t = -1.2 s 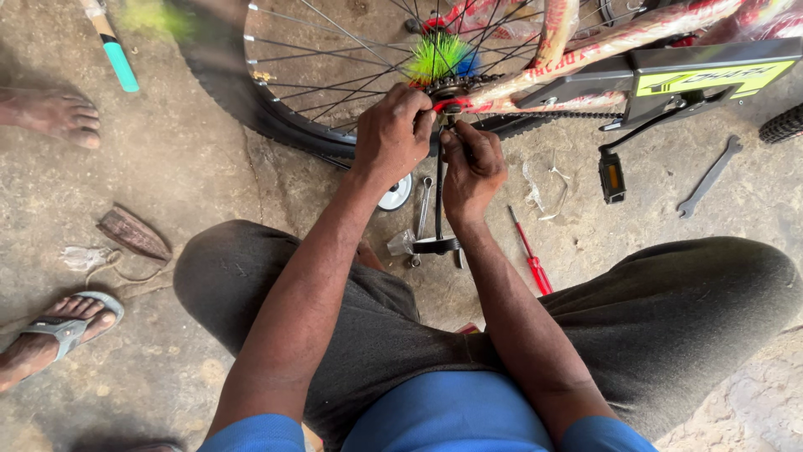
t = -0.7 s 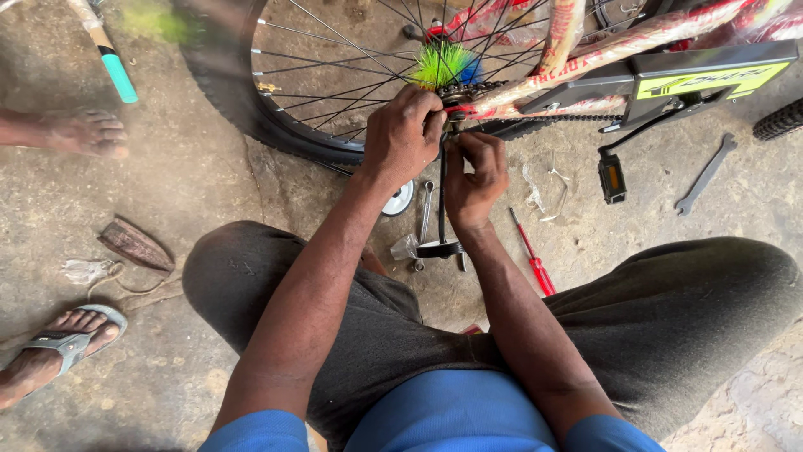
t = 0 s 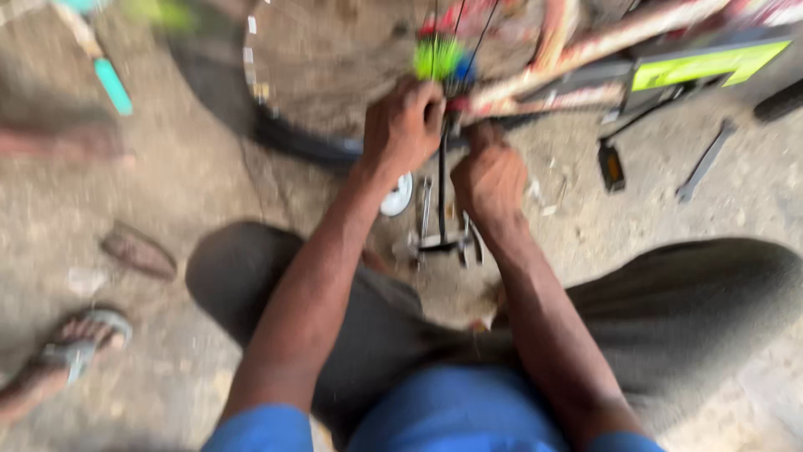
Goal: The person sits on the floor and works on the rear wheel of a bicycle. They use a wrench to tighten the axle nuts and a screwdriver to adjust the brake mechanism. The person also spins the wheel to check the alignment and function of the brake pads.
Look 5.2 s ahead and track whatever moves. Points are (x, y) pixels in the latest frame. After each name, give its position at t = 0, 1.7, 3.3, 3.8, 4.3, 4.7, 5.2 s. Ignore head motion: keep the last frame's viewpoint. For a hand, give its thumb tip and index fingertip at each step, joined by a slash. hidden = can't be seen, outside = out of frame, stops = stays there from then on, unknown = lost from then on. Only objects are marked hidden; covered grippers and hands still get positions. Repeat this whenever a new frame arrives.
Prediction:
red bicycle with wrapped frame: (542, 73) hidden hidden hidden (545, 81) (529, 95) (530, 85)
right hand: (472, 155)/(469, 150) (466, 125)/(444, 148) (433, 145)/(443, 154) (453, 128)/(434, 146) (436, 138)/(445, 153) (441, 145)/(441, 146) (436, 158)/(444, 157)

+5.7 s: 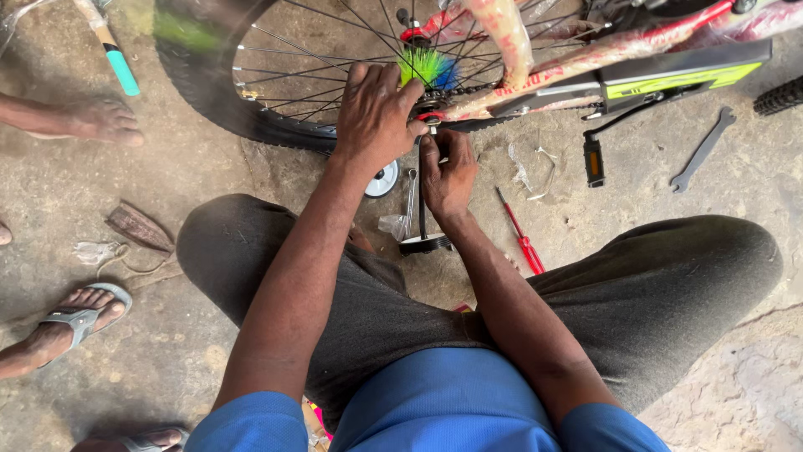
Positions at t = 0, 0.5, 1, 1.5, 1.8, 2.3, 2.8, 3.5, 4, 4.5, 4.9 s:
silver offset ring wrench: (409, 201) (409, 201) (409, 201) (409, 202) (429, 192) (492, 162) (493, 149) (478, 150) (494, 143) (459, 163) (506, 152)
left hand: (422, 128)/(414, 93) (428, 121)/(415, 96) (432, 126)/(415, 94) (407, 113)/(415, 92) (395, 107)/(415, 86) (413, 115)/(425, 90) (425, 129)/(424, 95) (430, 148)/(424, 92) (428, 152)/(422, 95) (428, 144)/(424, 96) (422, 154)/(424, 97)
right hand: (427, 138)/(436, 136) (430, 136)/(417, 146) (461, 140)/(455, 150) (407, 209)/(409, 202) (438, 190)/(445, 185) (522, 141)/(538, 135) (526, 134)/(516, 135) (513, 142)/(495, 139) (540, 129)/(526, 129) (511, 136)/(499, 136) (541, 147)/(524, 149)

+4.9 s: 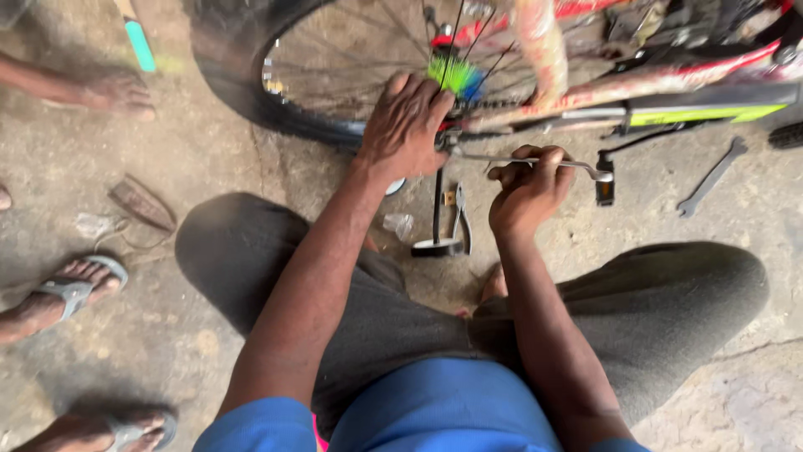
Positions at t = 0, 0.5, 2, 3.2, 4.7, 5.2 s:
silver offset ring wrench: (527, 159) (501, 170) (508, 158) (508, 156) (533, 133) (530, 154)
right hand: (558, 159)/(541, 159) (536, 160)/(519, 157) (539, 159)/(503, 154) (524, 161)/(498, 149) (547, 135)/(559, 139) (481, 157)/(493, 149)

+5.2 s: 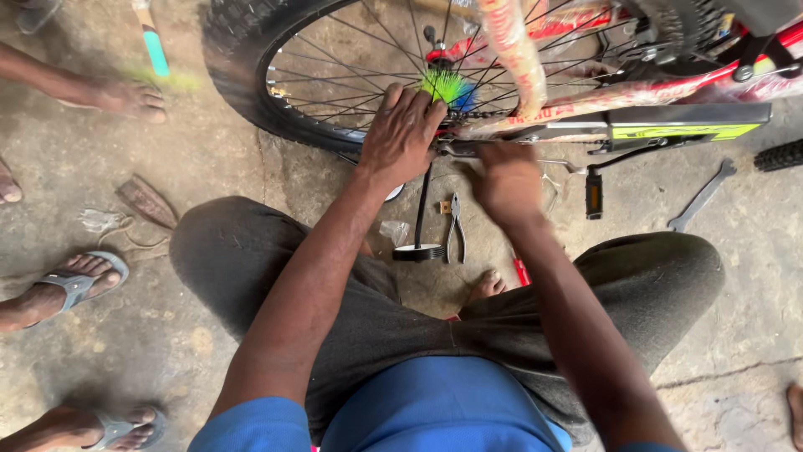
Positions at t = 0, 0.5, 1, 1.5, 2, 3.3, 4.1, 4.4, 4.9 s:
red bicycle with wrapped frame: (529, 113) (527, 115) (546, 102) (566, 87) (542, 136) (529, 213) (545, 155) (542, 148) (541, 150)
silver offset ring wrench: (512, 157) (495, 167) (494, 162) hidden hidden hidden hidden hidden hidden
right hand: (472, 162)/(484, 154) (449, 160)/(457, 155) (451, 162)/(460, 155) (476, 181)/(484, 181) (486, 186)/(495, 185) (488, 203)/(497, 195) (497, 203)/(508, 191) stops

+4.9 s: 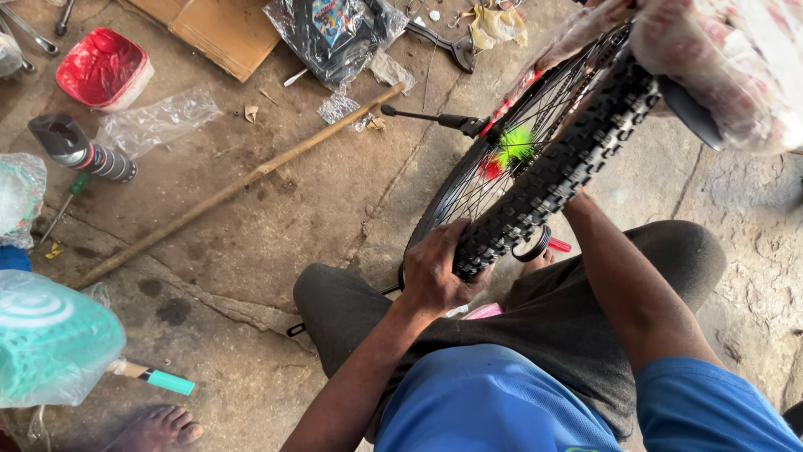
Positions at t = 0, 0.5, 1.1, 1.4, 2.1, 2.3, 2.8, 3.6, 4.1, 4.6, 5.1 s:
red bicycle with wrapped frame: (590, 119) (581, 96) (537, 108) (566, 98) (516, 107) (525, 107) (494, 104) (494, 98) (504, 98) (488, 103) (524, 113)
training wheel on black bracket: (532, 244) (532, 244) (532, 244) (532, 244) (532, 244) (532, 244) (533, 272) (530, 267) (535, 267) (530, 267) (529, 268)
left hand: (487, 261)/(466, 218) (488, 243)/(463, 205) (517, 237)/(468, 206) (437, 271)/(378, 253) (538, 250)/(519, 247) (460, 217)/(467, 223) (452, 204)/(475, 207) (452, 199)/(477, 208) (456, 202)/(481, 212) (450, 202)/(472, 203) (534, 198)/(522, 205)
right hand: (544, 169)/(541, 149) (547, 161)/(540, 140) (531, 164)/(526, 159) (513, 173)/(506, 173) (500, 178)/(500, 173) (514, 192)/(508, 178) (515, 200)/(513, 188) (512, 193)/(517, 182) (519, 192)/(520, 162) (515, 195)/(521, 178) (525, 189)/(514, 163)

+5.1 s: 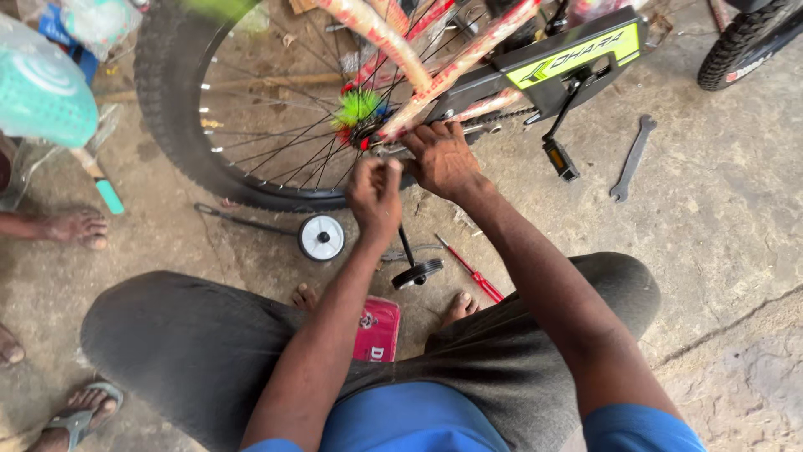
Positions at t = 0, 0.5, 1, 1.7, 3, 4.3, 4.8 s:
red bicycle with wrapped frame: (427, 93) (426, 96) (442, 98) (436, 103) (433, 101) (417, 95) (417, 104)
left hand: (393, 162)/(385, 168) (291, 111)/(282, 112) (96, 100)/(139, 124) (96, 110)/(139, 126) (89, 102)/(132, 132) (144, 131)/(117, 124) (255, 161)/(217, 148)
right hand: (402, 162)/(404, 135) (432, 146)/(452, 136) (450, 140)/(458, 130) (518, 129)/(495, 137) (524, 170)/(541, 141) (524, 103)/(487, 88) (528, 101)/(498, 68)

